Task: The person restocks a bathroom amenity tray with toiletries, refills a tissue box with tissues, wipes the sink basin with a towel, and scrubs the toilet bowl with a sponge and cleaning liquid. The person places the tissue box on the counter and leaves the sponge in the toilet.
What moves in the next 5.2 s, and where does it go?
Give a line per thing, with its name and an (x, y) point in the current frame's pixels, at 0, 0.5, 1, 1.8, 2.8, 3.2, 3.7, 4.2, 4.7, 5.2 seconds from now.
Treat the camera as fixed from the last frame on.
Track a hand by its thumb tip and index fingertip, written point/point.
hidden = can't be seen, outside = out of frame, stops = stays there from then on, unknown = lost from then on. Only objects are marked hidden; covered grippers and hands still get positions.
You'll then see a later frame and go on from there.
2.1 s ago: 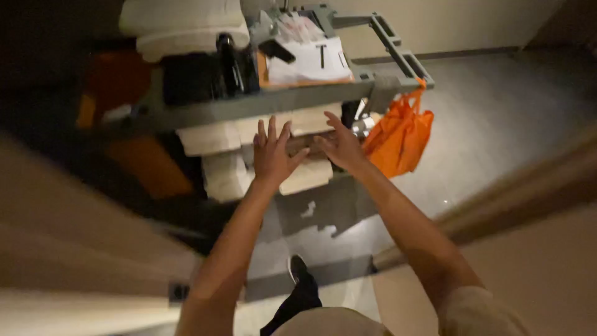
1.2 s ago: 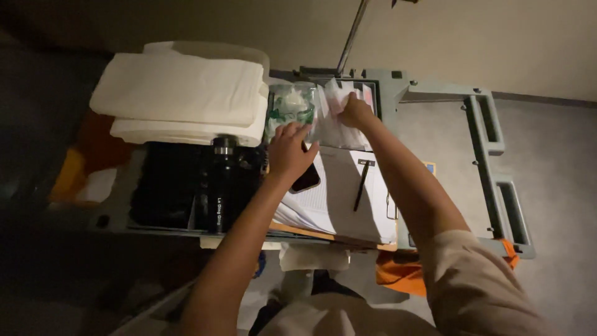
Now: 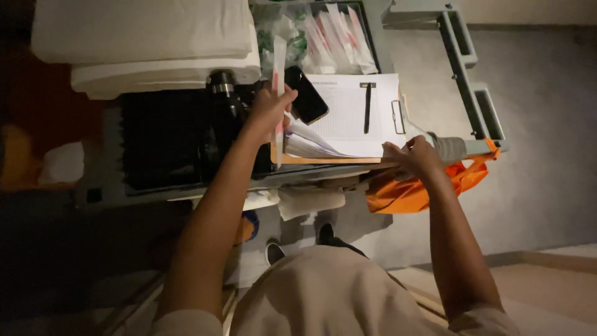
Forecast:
wooden clipboard with papers: (340, 119) (342, 120) (371, 89) (402, 81) (400, 73) (399, 78) (425, 52) (443, 34) (430, 34) (423, 43)
black smartphone: (305, 95) (304, 95) (330, 62) (362, 48) (361, 34) (362, 41) (395, 11) outside outside (398, 1)
black pen: (368, 108) (360, 106) (367, 72) (389, 59) (388, 48) (387, 52) (415, 28) (433, 7) (423, 8) (419, 16)
wrapped red toothbrush: (278, 98) (267, 110) (263, 124) (283, 115) (204, 118) (285, 134) (303, 118) (337, 112) (340, 108) (343, 112)
square white sachet: hidden hidden hidden hidden (240, 105) (298, 164) (297, 159) (322, 143) hidden hidden
left hand: (296, 92)/(290, 94) (282, 101)/(279, 99) (279, 131)/(271, 125) (293, 137)/(281, 122) (218, 100)/(207, 97) (307, 138)/(303, 135) (318, 141)/(308, 142) (336, 123)/(323, 115) stops
right hand: (386, 148)/(412, 147) (401, 143)/(394, 134) (436, 117)/(428, 113) (469, 116)/(456, 105) (470, 112)/(458, 101) (466, 108)/(452, 101) (485, 89)/(473, 81) (509, 71)/(498, 66) (498, 79)/(485, 66) (495, 81)/(478, 72)

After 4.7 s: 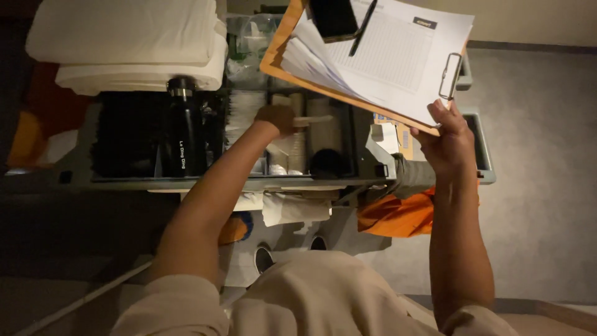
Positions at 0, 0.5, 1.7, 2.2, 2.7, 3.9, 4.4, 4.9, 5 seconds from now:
wooden clipboard with papers: (373, 54) (367, 62) (392, 56) (372, 65) (350, 71) (289, 199) hidden hidden hidden
black smartphone: (332, 15) (328, 19) (359, 11) (337, 22) (308, 25) (231, 175) hidden hidden hidden
black pen: (363, 27) (360, 35) (389, 28) (367, 39) (343, 44) hidden hidden hidden hidden
wrapped red toothbrush: (306, 121) (309, 125) hidden hidden (245, 130) (75, 323) outside outside outside
square white sachet: hidden hidden hidden hidden (260, 170) outside outside outside outside
narrow white toiletry packet: hidden hidden hidden hidden (293, 139) (152, 334) outside outside outside
left hand: (303, 133)/(288, 125) (301, 134)/(292, 126) (331, 110)/(339, 98) (337, 100)/(336, 90) (268, 144)/(261, 133) outside/(129, 317) outside outside outside
right hand: (436, 104)/(430, 89) (434, 106)/(424, 96) (460, 104)/(447, 95) (442, 107)/(427, 99) (423, 117)/(418, 113) (251, 255)/(242, 211) outside outside outside

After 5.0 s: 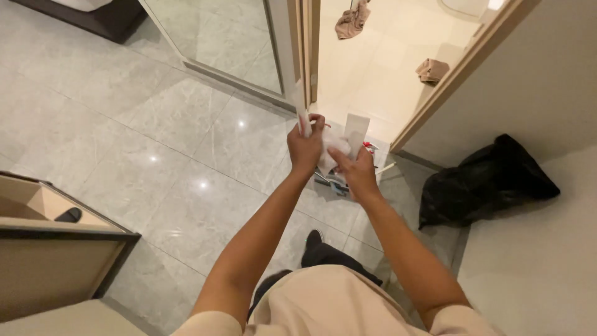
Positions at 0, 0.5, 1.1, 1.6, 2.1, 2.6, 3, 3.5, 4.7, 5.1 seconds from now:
wrapped red toothbrush: (303, 119) outside outside outside outside outside outside outside outside outside
square white sachet: (334, 147) outside outside outside outside outside outside stops
narrow white toiletry packet: (355, 135) outside outside outside (596, 27) outside outside (594, 66) outside outside
round white soap: hidden (322, 8) outside outside outside outside outside outside outside outside
left hand: (321, 119)/(320, 120) outside outside outside outside outside outside outside outside outside
right hand: (333, 150)/(338, 143) outside outside outside (594, 21)/(591, 29) outside outside (591, 64)/(595, 77) outside (591, 57)/(587, 68)

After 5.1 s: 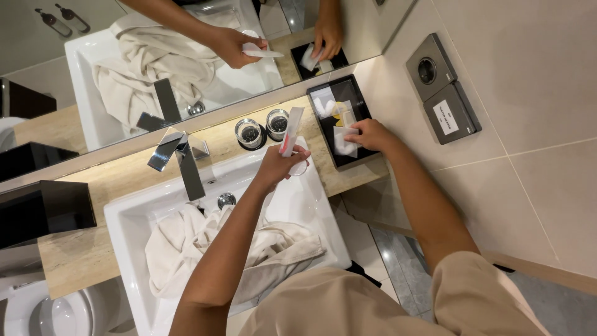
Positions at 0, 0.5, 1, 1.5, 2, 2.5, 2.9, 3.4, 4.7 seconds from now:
wrapped red toothbrush: (288, 140) (290, 143) (302, 136) (294, 143) (309, 127) (362, 121) (350, 108) (359, 115) (349, 116)
wrapped red toothbrush: hidden hidden hidden hidden hidden (315, 128) (326, 130) (340, 124) (343, 120)
round white soap: (298, 167) (299, 168) (319, 143) (329, 123) stops
left hand: (308, 153)/(305, 157) (310, 154)/(306, 157) (322, 138)/(320, 129) (312, 142)/(310, 136) (315, 123)/(322, 125) (321, 121)/(324, 123) (334, 125)/(336, 126) (342, 118)/(349, 124) (312, 177)/(308, 169)
right hand: (345, 138)/(349, 133) (350, 128)/(351, 116) (326, 145)/(324, 137) (333, 124)/(336, 116) (320, 169)/(328, 144) (369, 140)/(368, 123) (352, 123)/(354, 108) (365, 138)/(370, 120) (308, 212)/(303, 202)

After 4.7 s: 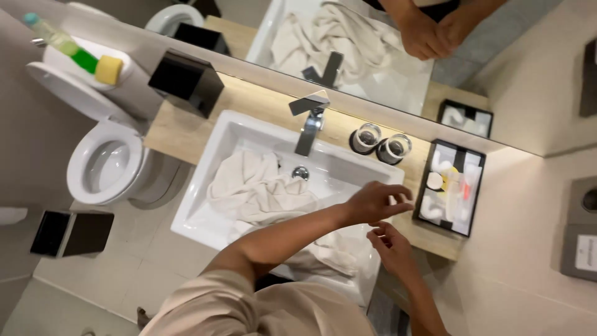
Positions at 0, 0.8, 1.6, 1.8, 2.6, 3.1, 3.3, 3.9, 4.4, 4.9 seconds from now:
black cube tissue box: (186, 83) (186, 83) (209, 148) (257, 253) outside outside outside outside outside outside
left hand: (407, 210)/(406, 202) (146, 83)/(148, 81) (163, 142)/(207, 110) (237, 208)/(282, 214) outside outside outside outside outside outside
right hand: (371, 235)/(371, 224) (215, 90)/(229, 93) (193, 187)/(247, 164) (217, 271)/(227, 301) outside outside outside outside outside outside

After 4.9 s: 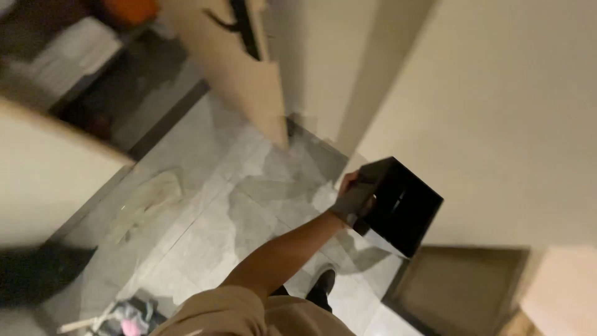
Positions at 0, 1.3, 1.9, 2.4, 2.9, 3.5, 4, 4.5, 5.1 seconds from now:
black cube tissue box: (394, 205) outside outside outside outside outside outside outside outside
left hand: (352, 167)/(372, 169) outside outside outside outside outside outside outside outside
right hand: (468, 273)/(467, 270) outside outside outside outside outside outside outside outside

